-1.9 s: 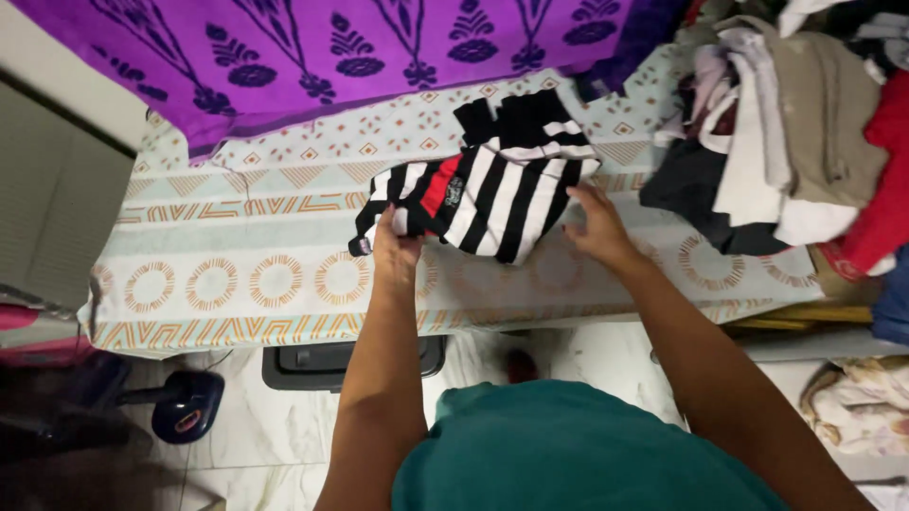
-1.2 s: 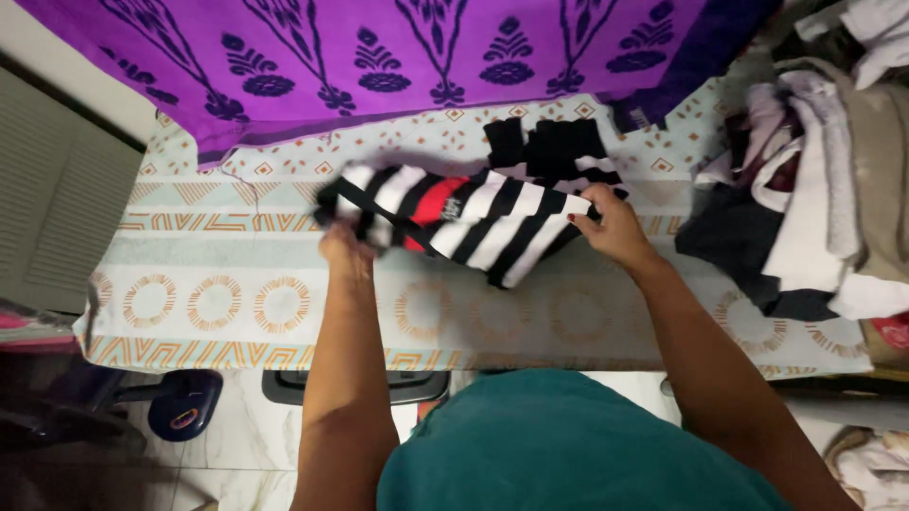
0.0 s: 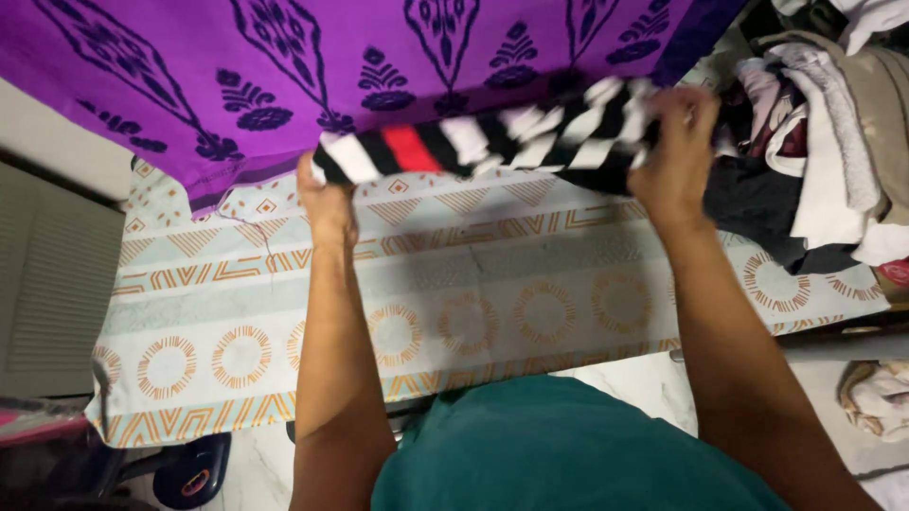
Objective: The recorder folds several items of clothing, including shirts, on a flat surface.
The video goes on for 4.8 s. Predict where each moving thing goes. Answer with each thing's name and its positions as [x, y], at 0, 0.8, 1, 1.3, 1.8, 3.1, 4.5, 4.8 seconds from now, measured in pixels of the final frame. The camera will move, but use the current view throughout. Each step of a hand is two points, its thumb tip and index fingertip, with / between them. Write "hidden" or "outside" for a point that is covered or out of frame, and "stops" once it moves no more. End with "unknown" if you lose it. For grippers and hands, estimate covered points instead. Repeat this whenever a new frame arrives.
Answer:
black and white striped shirt with red stripe: [497, 139] [510, 207] [514, 220] [517, 226] [512, 231] [503, 249] [472, 221] [473, 213]
left hand: [354, 179]/[331, 155] [383, 264]/[374, 248] [371, 267]/[359, 251] [405, 288]/[384, 255] [391, 303]/[394, 293] [410, 243]/[413, 233] [420, 263]/[415, 247] [517, 366]/[496, 319]
right hand: [645, 159]/[643, 126] [577, 241]/[575, 218] [592, 265]/[593, 247] [592, 224]/[590, 245] [632, 220]/[631, 206] [601, 214]/[600, 225] [619, 195]/[638, 191] [637, 188]/[648, 182]

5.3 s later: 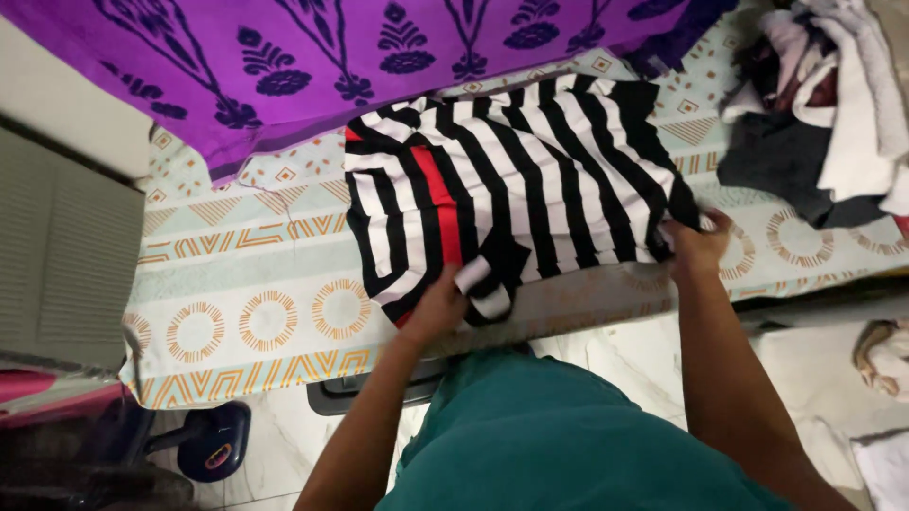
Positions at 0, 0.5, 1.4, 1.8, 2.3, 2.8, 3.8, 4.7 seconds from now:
black and white striped shirt with red stripe: [504, 192] [505, 202] [498, 213] [506, 226] [503, 227] [503, 227] [491, 254] [509, 273]
left hand: [465, 300]/[465, 282] [438, 339]/[422, 297] [375, 224]/[348, 219] [369, 225]/[351, 228] [445, 261]/[437, 253] [473, 342]/[460, 287] [421, 366]/[428, 343] [367, 241]/[332, 233]
right hand: [673, 223]/[711, 211] [685, 222]/[708, 196] [619, 173]/[638, 156] [662, 167]/[671, 162] [556, 238]/[557, 224] [599, 276]/[605, 240] [650, 329]/[636, 303] [583, 204]/[588, 171]

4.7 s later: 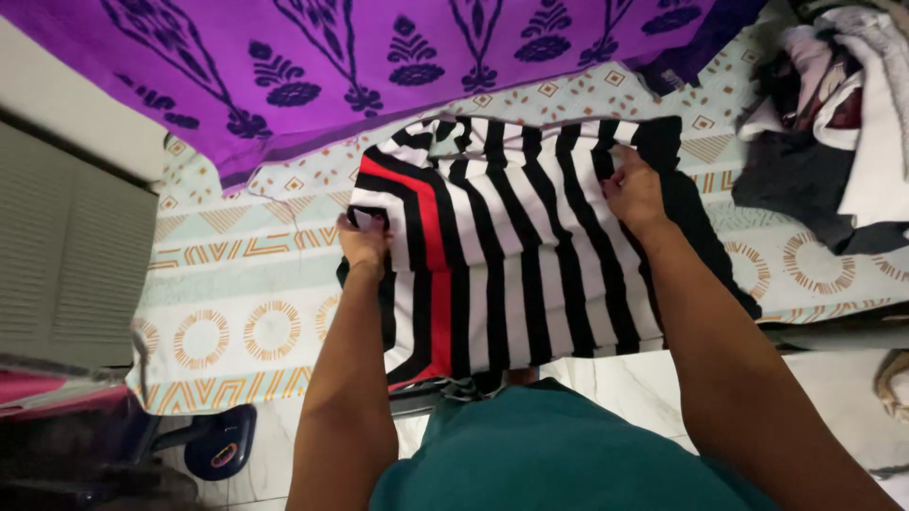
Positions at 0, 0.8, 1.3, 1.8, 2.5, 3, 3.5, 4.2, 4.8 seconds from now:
black and white striped shirt with red stripe: [523, 255] [501, 265] [499, 260] [498, 263] [514, 254] [514, 254] [514, 267] [496, 313] [496, 313]
left hand: [382, 215]/[348, 205] [347, 205]/[339, 200] [361, 231]/[323, 218] [346, 229]/[339, 232] [482, 276]/[475, 241] [447, 282]/[425, 250] [469, 321]/[458, 282] [500, 402]/[489, 351] [492, 406]/[502, 378]
right hand: [602, 187]/[610, 154] [650, 143]/[657, 137] [631, 195]/[669, 161] [647, 181]/[667, 174] [531, 260]/[537, 221] [632, 253]/[651, 217] [710, 291]/[720, 278] [582, 351]/[590, 314] [547, 412]/[528, 380]

